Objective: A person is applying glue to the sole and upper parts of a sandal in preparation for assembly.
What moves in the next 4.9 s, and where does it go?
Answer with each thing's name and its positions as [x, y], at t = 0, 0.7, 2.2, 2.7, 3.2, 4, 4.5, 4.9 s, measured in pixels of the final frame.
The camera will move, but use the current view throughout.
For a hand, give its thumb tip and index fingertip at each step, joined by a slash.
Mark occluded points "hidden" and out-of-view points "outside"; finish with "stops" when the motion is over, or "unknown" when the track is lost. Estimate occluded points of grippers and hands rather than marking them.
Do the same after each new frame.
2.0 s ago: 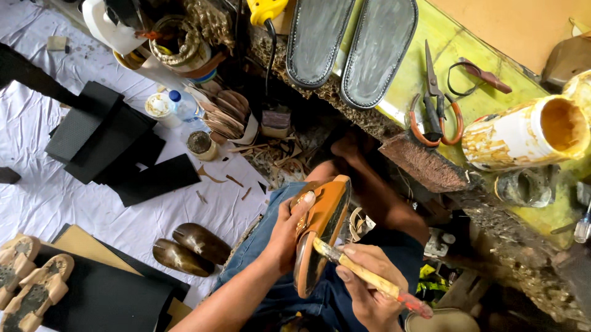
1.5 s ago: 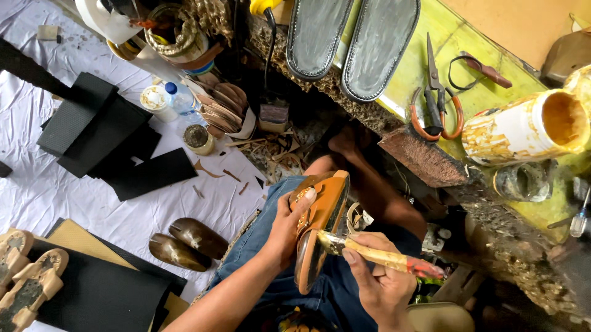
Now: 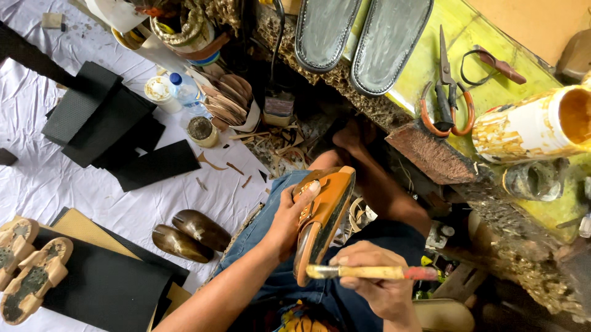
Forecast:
tan leather sandal on a shoe last: [323, 221] [325, 223] [314, 203] [336, 218] [346, 225] [340, 233] [340, 231] [342, 228]
glue brush with red-tipped wooden handle: [371, 272] [386, 254] [479, 209] outside [472, 258] [415, 265] [406, 287] [416, 253]
left hand: [311, 187]/[305, 187] [315, 189]/[306, 186] [326, 231]/[325, 168] [343, 246]/[331, 174] [348, 249]/[345, 184] [339, 250]/[344, 192] [337, 245]/[344, 190] [340, 236]/[346, 186]
right hand: [337, 286]/[337, 271] [356, 252]/[363, 239] [441, 198]/[440, 192] [579, 120]/outside [452, 263]/[447, 262] [384, 258]/[388, 245] [383, 279]/[388, 260] [387, 247]/[393, 237]

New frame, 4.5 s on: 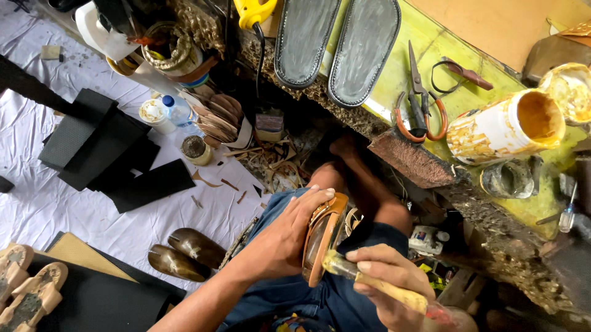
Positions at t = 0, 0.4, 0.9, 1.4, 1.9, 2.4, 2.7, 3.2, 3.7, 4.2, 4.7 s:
tan leather sandal on a shoe last: [325, 238] [326, 235] [328, 231] [326, 226] [328, 224] [326, 235] [328, 236] [328, 233] stops
glue brush with red-tipped wooden handle: [388, 289] [398, 255] [394, 286] [398, 260] [391, 282] [411, 249] [405, 263] [395, 286] [398, 284] [402, 287] [394, 295]
left hand: [324, 252]/[326, 198] [327, 243]/[327, 193] [328, 268]/[331, 191] [329, 256]/[332, 187] [331, 255]/[334, 185] [330, 255]/[335, 196] [329, 257]/[333, 197] [331, 268]/[334, 194] stops
right hand: [365, 282]/[370, 263] [370, 250]/[376, 240] [365, 282]/[368, 264] [368, 258]/[372, 240] [357, 279]/[361, 261] [382, 243]/[388, 228] [377, 259]/[379, 245] [361, 287]/[363, 269] [364, 283]/[368, 265] [368, 284]/[372, 267] [359, 297]/[359, 278]

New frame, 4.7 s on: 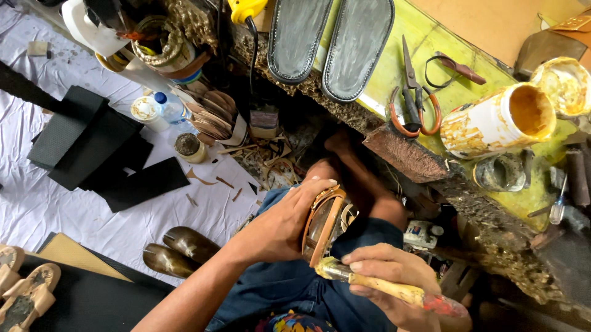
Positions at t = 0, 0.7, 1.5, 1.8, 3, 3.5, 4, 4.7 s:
tan leather sandal on a shoe last: [325, 226] [315, 231] [305, 189] [285, 199] [378, 192] [369, 196] stops
glue brush with red-tipped wooden handle: [390, 288] [391, 242] [442, 218] outside [486, 210] [490, 211] [496, 212] [479, 216]
left hand: [328, 258]/[332, 185] [321, 248]/[325, 191] [293, 213]/[300, 148] [271, 167]/[277, 181] [398, 172]/[393, 167] [391, 176]/[383, 168] [389, 177]/[380, 171] [389, 173]/[381, 175]
right hand: [355, 290]/[356, 271] [364, 237]/[368, 224] [440, 221]/[430, 209] outside [460, 192]/[474, 182] [456, 193]/[470, 181] [456, 195]/[467, 182] [444, 202]/[449, 188]

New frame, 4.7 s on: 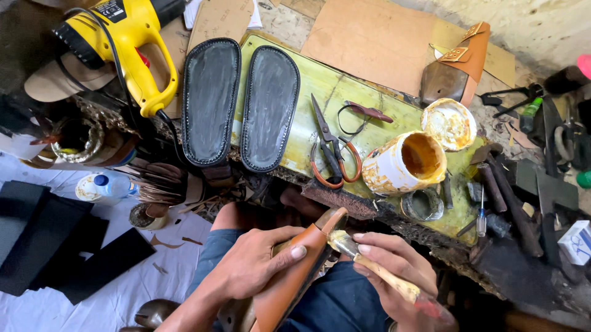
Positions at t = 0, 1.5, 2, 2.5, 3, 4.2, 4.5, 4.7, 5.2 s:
tan leather sandal on a shoe last: [295, 270] [293, 258] [301, 262] [308, 274] [304, 276] [301, 283] [296, 283] stops
glue brush with red-tipped wooden handle: [390, 277] [490, 215] [486, 161] [398, 244] [391, 255] [387, 264] [376, 286] [365, 304] [396, 260]
left hand: [306, 248]/[311, 236] [285, 214]/[301, 238] [282, 210]/[311, 226] [309, 230]/[289, 257] [308, 230]/[289, 257] [308, 235]/[283, 260] [307, 233]/[283, 260] [306, 232]/[282, 261] [300, 231]/[286, 267]
right hand: [359, 267]/[361, 252] [448, 211]/[439, 224] [454, 180]/[465, 175] [369, 249]/[369, 234] [366, 251]/[367, 233] [358, 258]/[361, 243] [344, 280]/[349, 264] [334, 295]/[337, 278] [366, 275]/[355, 263]

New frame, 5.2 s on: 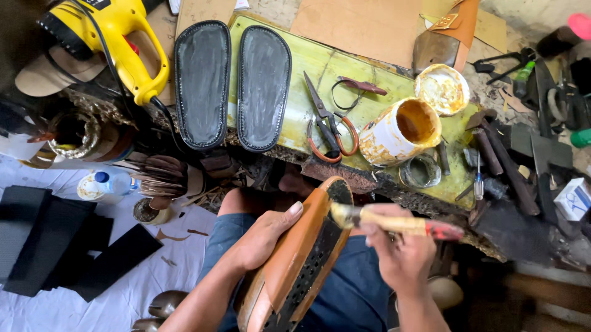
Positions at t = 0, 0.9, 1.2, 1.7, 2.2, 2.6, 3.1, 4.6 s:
tan leather sandal on a shoe last: [297, 258] [291, 261] [294, 264] [298, 264] [296, 272] [296, 272] [294, 271] [287, 269]
glue brush with red-tipped wooden handle: [395, 224] [425, 105] [478, 111] [356, 253] outside [356, 276] [362, 277] [347, 317]
left hand: [301, 206]/[290, 243] [269, 272]/[263, 239] [275, 230]/[290, 232] [280, 224]/[302, 233] [282, 230]/[305, 242] [286, 229]/[303, 244] [285, 227]/[300, 246] [282, 227]/[292, 250]
right hand: [367, 239]/[356, 231] [413, 113]/[444, 121] [450, 133]/[454, 124] [343, 265]/[338, 253] [305, 324]/[309, 303] [331, 277]/[330, 260] [331, 283]/[335, 266] [316, 318]/[317, 302]

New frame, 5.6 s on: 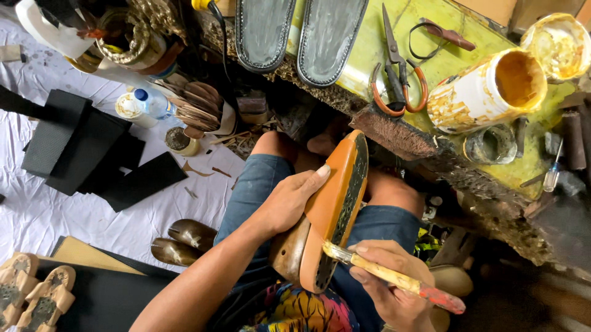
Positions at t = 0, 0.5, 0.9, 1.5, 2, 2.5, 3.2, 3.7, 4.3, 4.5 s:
tan leather sandal on a shoe last: [325, 212] [322, 204] [328, 210] [298, 216] [280, 213] [283, 209] [290, 206] [283, 204] [295, 206] [293, 203]
glue brush with red-tipped wooden handle: [392, 277] [387, 250] [387, 230] [384, 178] [351, 184] [358, 170] outside outside outside [441, 201]
left hand: [327, 168]/[323, 197] [323, 164]/[300, 191] [323, 165]/[335, 190] [304, 178]/[306, 193] [235, 217]/[255, 206] [223, 245]/[242, 195] [275, 250]/[266, 198] [274, 239]/[259, 188] [288, 250]/[280, 193] [288, 247]/[276, 193]
right hand: [358, 268]/[361, 250] [360, 255]/[361, 248] [359, 234]/[360, 223] [362, 181]/[362, 182] [334, 187]/[337, 181] [339, 176]/[344, 174] [589, 99]/outside [552, 53]/[571, 45] [579, 129]/[566, 128] [440, 208]/[436, 191]

